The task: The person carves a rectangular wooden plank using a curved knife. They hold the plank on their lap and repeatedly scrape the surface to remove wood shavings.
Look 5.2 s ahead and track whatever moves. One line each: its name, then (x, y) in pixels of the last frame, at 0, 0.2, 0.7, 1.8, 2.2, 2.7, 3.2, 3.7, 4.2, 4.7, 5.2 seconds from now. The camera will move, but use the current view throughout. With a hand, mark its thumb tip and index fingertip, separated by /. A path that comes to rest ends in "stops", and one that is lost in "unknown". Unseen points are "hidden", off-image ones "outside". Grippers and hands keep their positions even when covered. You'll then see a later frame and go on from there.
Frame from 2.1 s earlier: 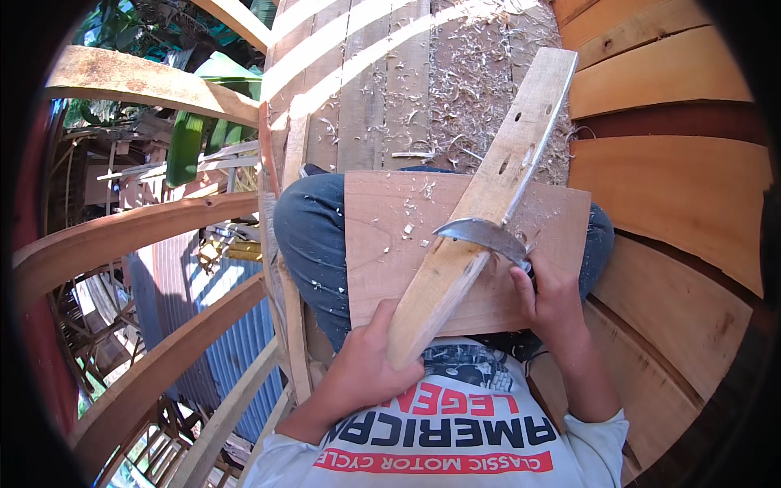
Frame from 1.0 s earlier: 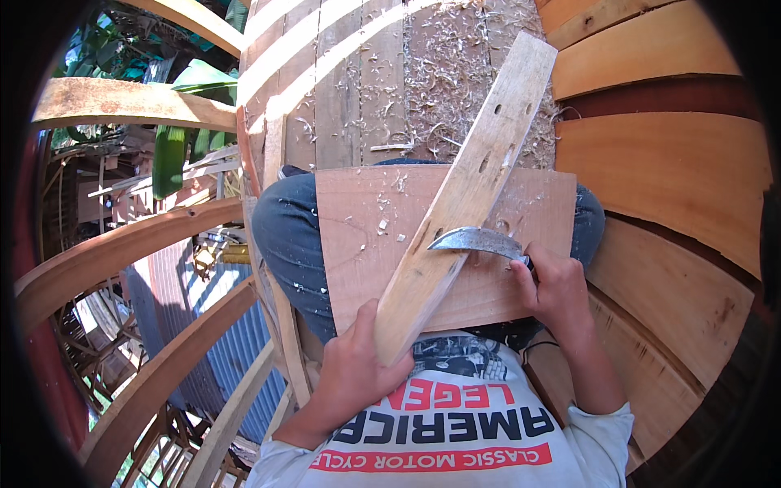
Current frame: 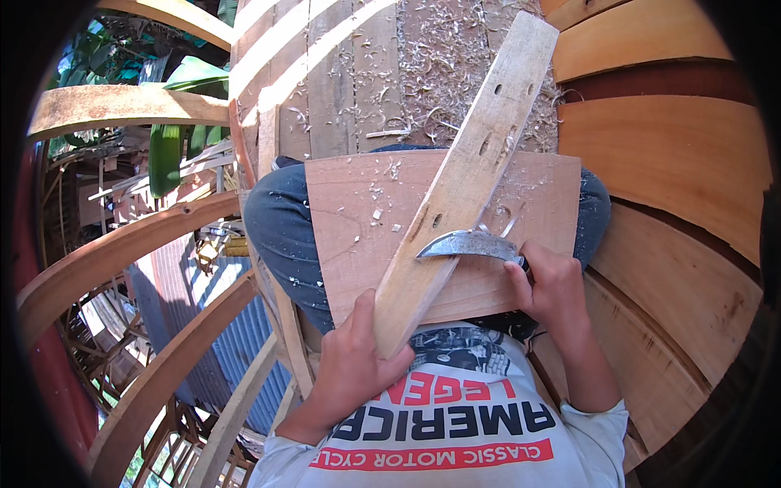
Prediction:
long wooden plank: (466, 182) (463, 180) (458, 177) (455, 179) (470, 197) (449, 182) (448, 182) (456, 190) (455, 187) (441, 182) (451, 202)
curved knife: (481, 245) (487, 237) (493, 217) (506, 193) (601, 128) (484, 217) (511, 165) (526, 173) (503, 196) (515, 138) (514, 198)
left hand: (405, 345)/(373, 290) (400, 343)/(377, 295) (404, 348)/(371, 291) (400, 353)/(370, 298) (399, 356)/(371, 305) (398, 353)/(374, 297) (399, 355)/(374, 296) (392, 368)/(379, 312) (389, 368)/(379, 309) (391, 362)/(372, 305) (393, 370)/(366, 319)
right hand: (507, 263)/(531, 267) (510, 255)/(534, 260) (516, 235)/(540, 239) (530, 215)/(552, 223) (609, 164)/(613, 189) (510, 238)/(535, 245) (535, 190)/(554, 202) (546, 208)/(561, 223) (523, 216)/(545, 223) (544, 158)/(560, 174) (533, 223)/(553, 237)

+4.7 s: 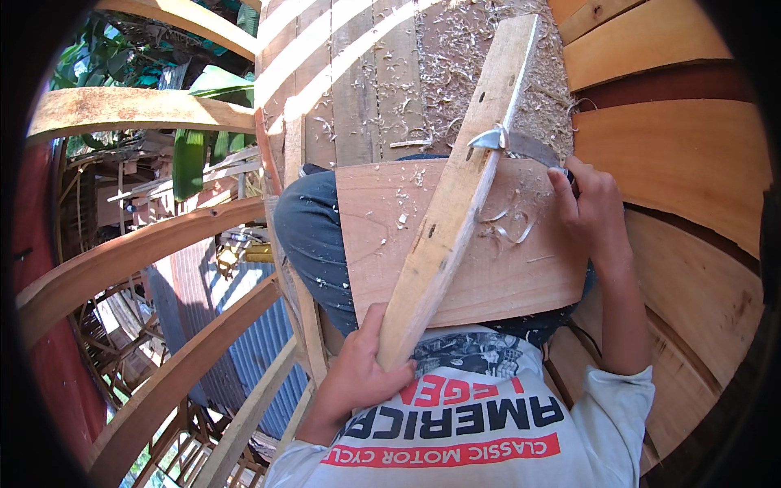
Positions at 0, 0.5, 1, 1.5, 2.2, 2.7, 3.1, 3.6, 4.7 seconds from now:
long wooden plank: (461, 190) (471, 209) (474, 212) (463, 210) (464, 205) (502, 112) (583, 153) (594, 154) (532, 186)
curved knife: (531, 148) (531, 205) (548, 174) (492, 256) (585, 137) (626, 144) (678, 141) (663, 155) (516, 250)
left hand: (412, 363)/(395, 308) (413, 370)/(389, 321) (414, 377)/(390, 328) (407, 373)/(380, 327) (400, 376)/(382, 325) (418, 322)/(389, 269) (425, 343)/(414, 283) (478, 321)/(455, 259) (490, 358)/(519, 306)
right hand: (558, 166)/(574, 181) (549, 228)/(568, 242) (571, 183)/(591, 206) (509, 272)/(543, 277) (587, 166)/(596, 200) (597, 163)/(584, 169) (614, 155)/(586, 129) (605, 179)/(564, 154) (523, 265)/(561, 247)

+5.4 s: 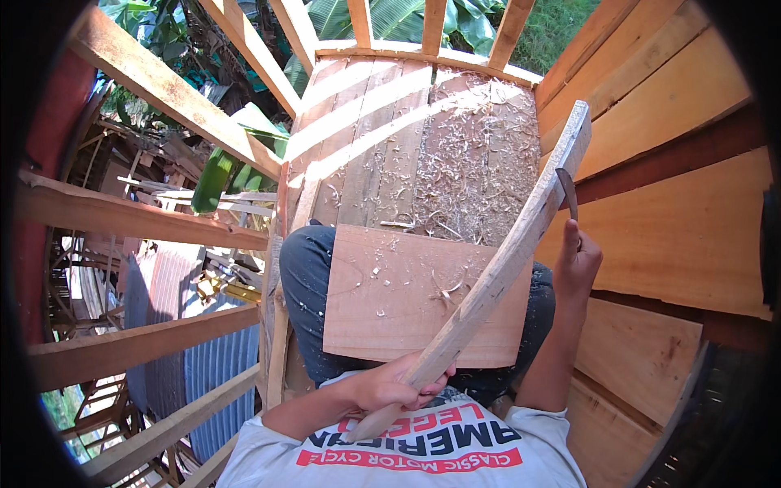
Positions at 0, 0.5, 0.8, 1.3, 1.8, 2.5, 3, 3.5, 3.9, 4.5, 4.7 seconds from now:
long wooden plank: (498, 276) (469, 248) (468, 254) (468, 249) (485, 275) (479, 256) (487, 256) (495, 257) (504, 239) (396, 328) (395, 335)
curved knife: (571, 201) (462, 283) (474, 260) (454, 287) (549, 206) (482, 273) (559, 191) (621, 164) (573, 196) (437, 303) (431, 308)
left hand: (415, 399)/(450, 369) (404, 387)/(434, 354) (402, 395)/(433, 362) (383, 398)/(427, 365) (393, 410)/(433, 378) (397, 397)/(430, 363) (401, 399)/(433, 363) (377, 399)/(415, 363) (388, 375)/(426, 343) (309, 407)/(351, 399) (308, 416)/(349, 409)
right hand: (552, 224)/(556, 255) (464, 297)/(504, 301) (491, 263)/(528, 275) (471, 296)/(505, 304) (547, 225)/(559, 253) (488, 287)/(528, 291) (557, 206)/(574, 239) (587, 198)/(587, 228) (563, 224)/(570, 247) (456, 335)/(465, 323) (455, 335)/(463, 328)

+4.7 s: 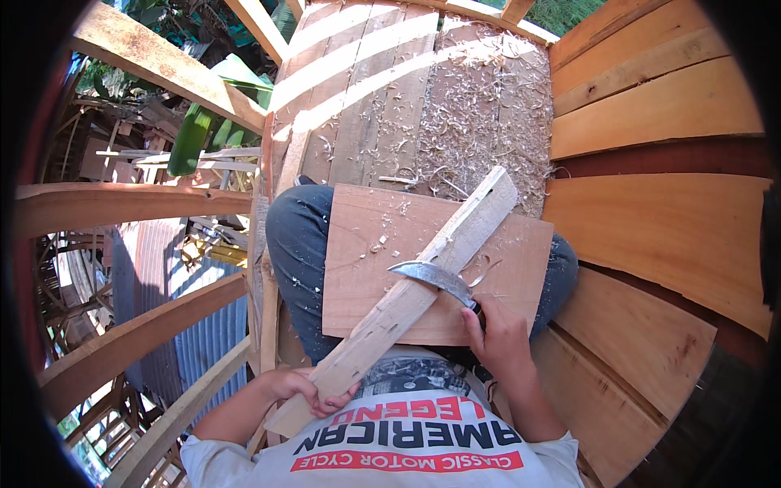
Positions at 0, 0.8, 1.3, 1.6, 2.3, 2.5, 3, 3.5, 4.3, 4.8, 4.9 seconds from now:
long wooden plank: (400, 307) (420, 304) (420, 305) (423, 303) (422, 303) (424, 302) (424, 302) (421, 302) (419, 302) stops
curved knife: (443, 279) (477, 245) (449, 270) (478, 241) (446, 262) (466, 240) (453, 250) (448, 255) (523, 200) (555, 201) (551, 210)
left hand: (311, 406)/(353, 392) (324, 401)/(364, 389) (325, 403)/(363, 390) (330, 405)/(363, 390) (331, 403)/(362, 389) (330, 402)/(363, 388) (327, 400)/(360, 387) (324, 402)/(361, 388) (322, 402)/(358, 390) (316, 403)/(352, 392) (316, 403)/(352, 392)
right hand: (469, 310)/(478, 302) (490, 280)/(500, 278) (490, 278)/(503, 281) (500, 267)/(512, 274) (494, 265)/(507, 274) (486, 268)/(504, 277) (496, 257)/(513, 265) (487, 265)/(507, 273) (515, 234)/(531, 250) (561, 233)/(562, 255) (557, 242)/(557, 265)

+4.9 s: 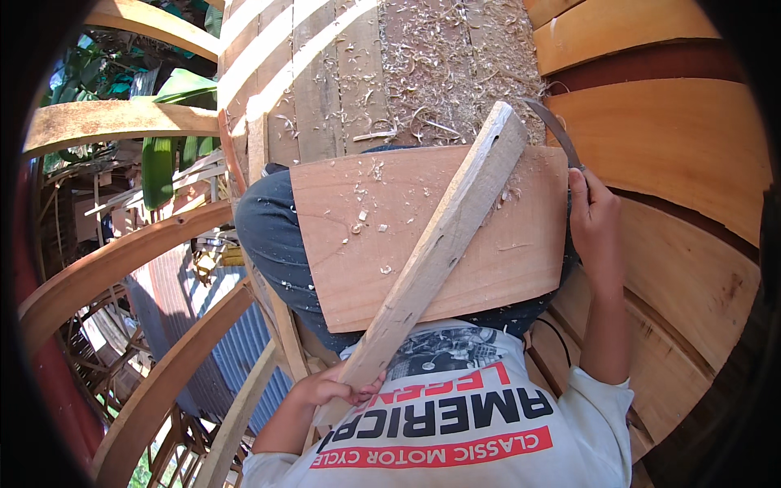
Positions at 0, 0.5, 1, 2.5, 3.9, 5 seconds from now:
long wooden plank: (426, 268) (427, 267) (431, 269) (420, 265) (445, 251) (450, 247)
curved knife: (559, 134) (463, 217) (505, 166) (492, 141) (487, 264) (509, 226)
left hand: (347, 400)/(382, 378) (356, 400)/(385, 374) (362, 400)/(389, 374) (350, 397)/(389, 375) (391, 388)/(346, 354) (400, 386)/(355, 359)
right hand: (574, 172)/(578, 198) (493, 237)/(523, 242) (524, 189)/(558, 204) (507, 164)/(544, 179) (500, 281)/(538, 284) (524, 236)/(564, 246)

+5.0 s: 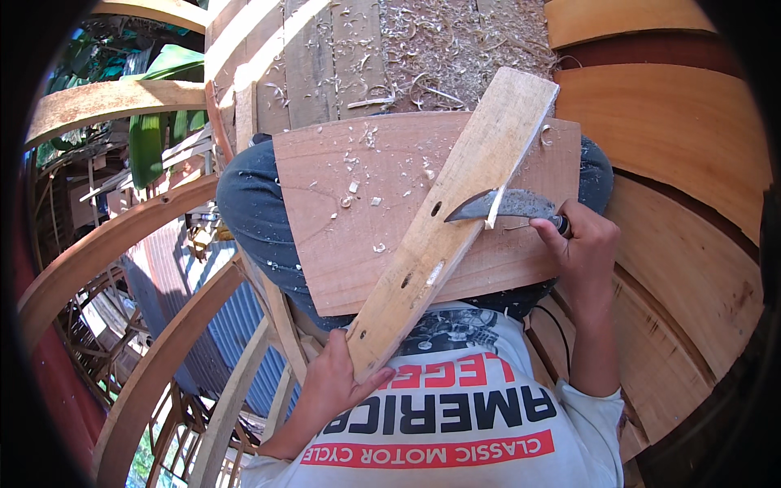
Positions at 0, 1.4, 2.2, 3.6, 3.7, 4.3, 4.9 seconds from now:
long wooden plank: (449, 223) (438, 212) (415, 212) (436, 213) (436, 213) (428, 219) (424, 204)
curved knife: (515, 204) (503, 187) (581, 34) (532, 128) (532, 122) (578, 48) (456, 239)
left hand: (393, 371)/(347, 341) (390, 369)/(346, 335) (377, 361)/(339, 334) (383, 363)/(341, 332) stops
right hand: (531, 216)/(572, 229) (519, 207)/(572, 223) (591, 63)/(622, 123) (542, 149)/(587, 172) (543, 144)/(587, 168) (583, 73)/(618, 125) (470, 257)/(524, 256)

